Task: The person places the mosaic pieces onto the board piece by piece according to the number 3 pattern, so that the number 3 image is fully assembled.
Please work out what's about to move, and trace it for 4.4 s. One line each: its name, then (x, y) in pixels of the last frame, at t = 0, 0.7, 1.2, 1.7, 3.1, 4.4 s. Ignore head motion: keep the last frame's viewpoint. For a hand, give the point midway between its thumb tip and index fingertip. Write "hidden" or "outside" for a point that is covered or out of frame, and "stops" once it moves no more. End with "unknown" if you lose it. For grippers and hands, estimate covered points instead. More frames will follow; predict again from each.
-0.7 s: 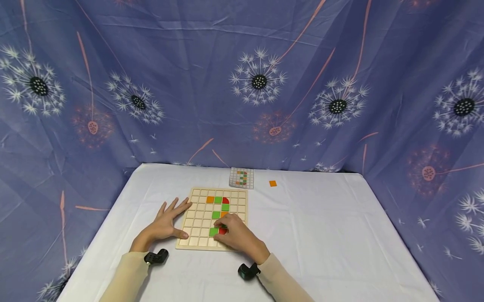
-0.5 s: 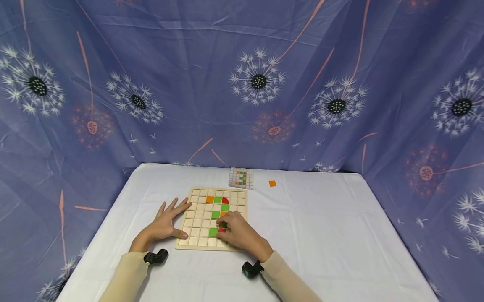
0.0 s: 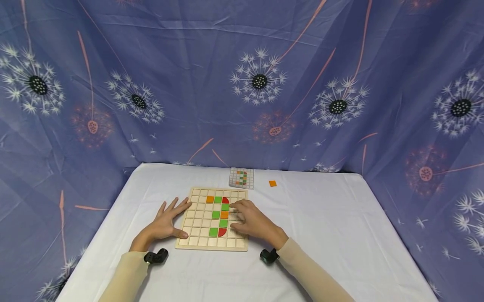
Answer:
right hand: (230, 219) (252, 200) (265, 190) (270, 185) (272, 186) (266, 189)

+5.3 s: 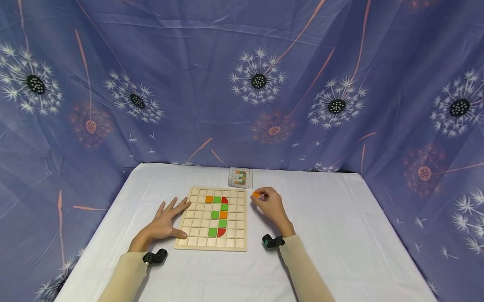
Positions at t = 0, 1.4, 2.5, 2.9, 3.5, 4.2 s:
orange square mosaic tile: (256, 195) (223, 220) (204, 229) (203, 230) (203, 231) hidden
right hand: (253, 197) (218, 224) (199, 233) stops

